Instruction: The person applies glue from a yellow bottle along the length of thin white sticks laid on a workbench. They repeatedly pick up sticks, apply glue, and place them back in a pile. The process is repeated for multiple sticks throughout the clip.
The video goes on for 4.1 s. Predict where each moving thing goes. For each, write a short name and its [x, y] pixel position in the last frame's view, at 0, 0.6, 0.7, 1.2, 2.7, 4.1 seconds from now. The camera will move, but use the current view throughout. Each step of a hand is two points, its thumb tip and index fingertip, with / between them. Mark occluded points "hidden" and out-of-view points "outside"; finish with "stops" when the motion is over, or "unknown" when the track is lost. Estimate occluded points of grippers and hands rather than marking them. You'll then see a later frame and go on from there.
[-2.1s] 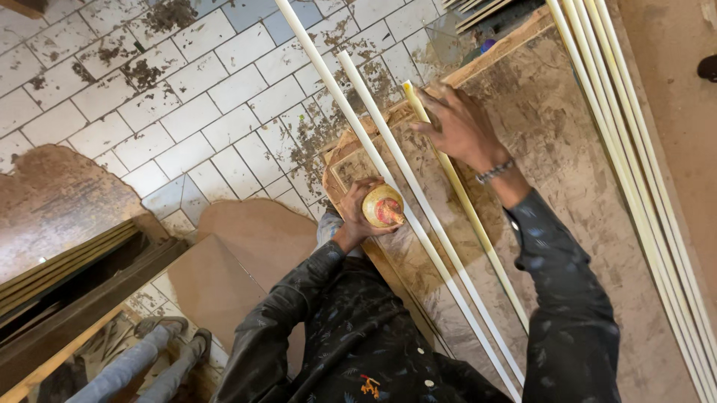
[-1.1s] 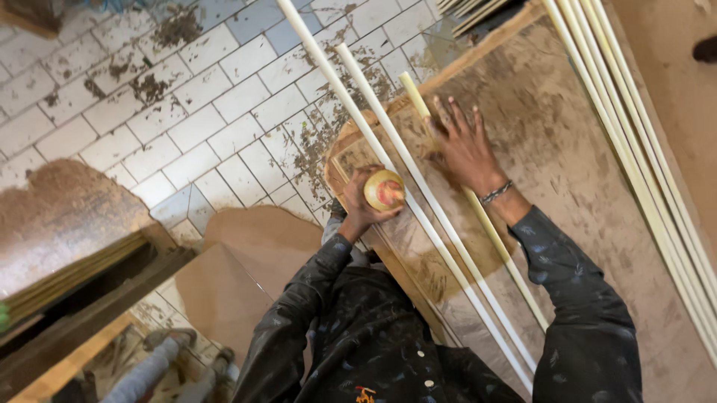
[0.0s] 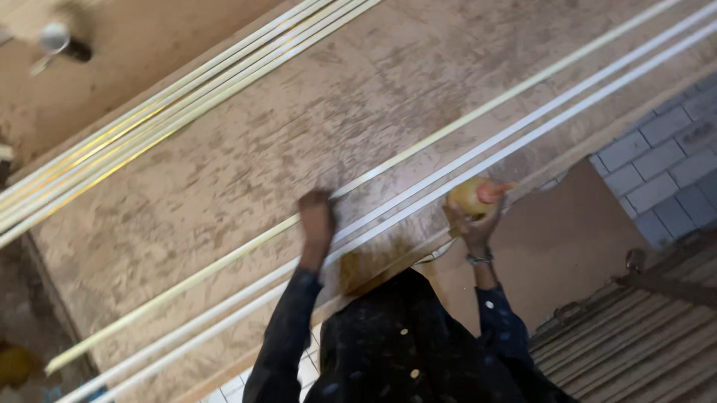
yellow glue bottle with red nozzle: [475, 197] [467, 225] [468, 226] [466, 224] [469, 215] [413, 192]
thin white stick: [375, 171] [357, 140] [342, 128] [323, 108] [257, 89] [233, 101]
thin white stick: [403, 196] [403, 196] [403, 196] [403, 196] [403, 196] [446, 149]
left hand: [332, 199]/[327, 192] [164, 234]/[167, 229] [182, 213]/[185, 209] [172, 204]/[173, 198] [215, 137]/[207, 130] [338, 220]/[334, 210]
right hand: [452, 204]/[490, 181] [439, 227]/[468, 207] [441, 227]/[470, 207] [439, 227]/[470, 208] [446, 218]/[480, 199] [414, 223]/[438, 171]

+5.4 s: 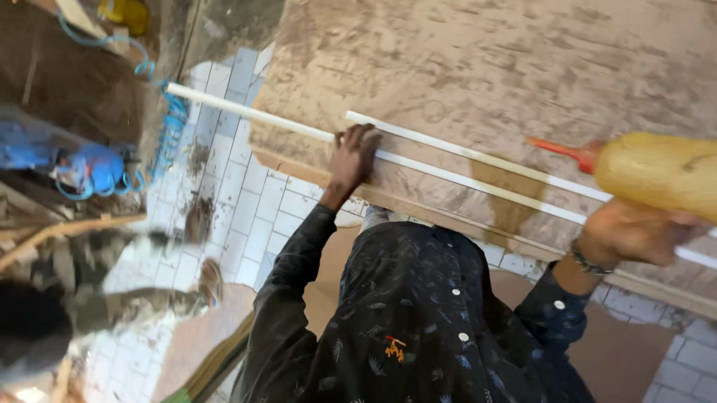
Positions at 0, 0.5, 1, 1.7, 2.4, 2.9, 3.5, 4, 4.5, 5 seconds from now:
yellow glue bottle with red nozzle: [655, 174] [404, 103] [411, 116] [410, 122] [386, 108] [421, 135] [431, 136] [452, 152] [534, 192] [716, 259]
thin white stick: [538, 176] [538, 176] [538, 176] [544, 181] [538, 178] [552, 182] [556, 181] [548, 184] [603, 203] [607, 204]
left hand: [376, 146]/[378, 136] [326, 166]/[326, 157] [323, 140]/[320, 127] [397, 157]/[386, 102] [383, 151]/[371, 83] [367, 138]/[370, 113] [366, 133]/[372, 121] [359, 134]/[367, 124] [418, 157]/[421, 138] [516, 181]/[526, 173]
right hand: [665, 206]/[711, 181] [393, 125]/[427, 76] [399, 130]/[449, 86] [386, 129]/[430, 97] [359, 129]/[394, 77] [411, 149]/[457, 111] [425, 139]/[460, 121] [446, 153]/[485, 142] [529, 191]/[573, 191] [713, 253]/outside

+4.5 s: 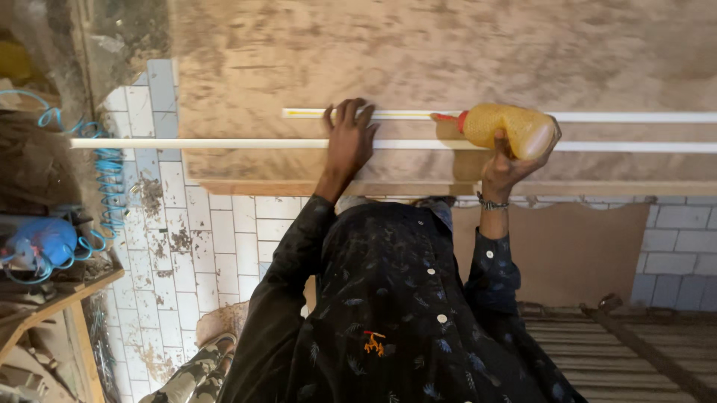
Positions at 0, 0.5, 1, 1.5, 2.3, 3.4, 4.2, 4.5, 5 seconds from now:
yellow glue bottle with red nozzle: [504, 129] [687, 139] outside outside outside outside outside outside outside
thin white stick: [571, 116] [584, 115] [652, 121] outside outside outside outside outside outside
left hand: [377, 126]/[374, 106] [480, 120]/[488, 109] [460, 125]/[470, 117] [559, 138]/[573, 118] [712, 117]/outside outside outside outside outside
right hand: [499, 129]/[541, 116] [684, 135]/outside outside outside outside outside outside outside outside

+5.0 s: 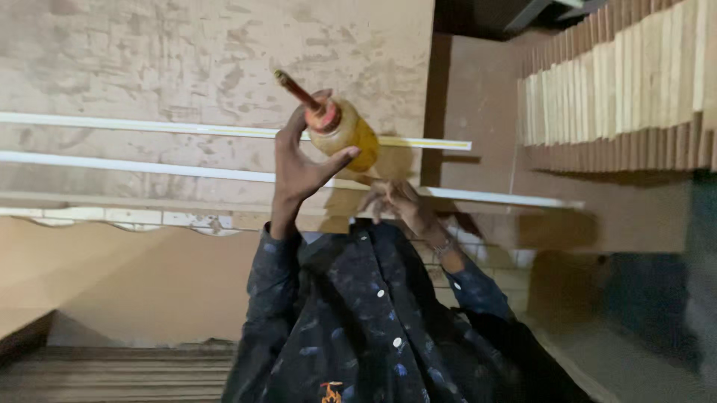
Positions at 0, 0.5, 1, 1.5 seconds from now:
yellow glue bottle with red nozzle: [339, 132] [301, 194] [300, 204] [270, 223]
thin white stick: [230, 131] [243, 134] [295, 126] [291, 115]
left hand: [355, 150]/[326, 98] [309, 197]/[271, 168] [312, 210]/[271, 185] [283, 228]/[251, 215]
right hand: [386, 185]/[362, 185] [460, 170]/[442, 148] [467, 165]/[453, 141] [418, 147]/[394, 125]

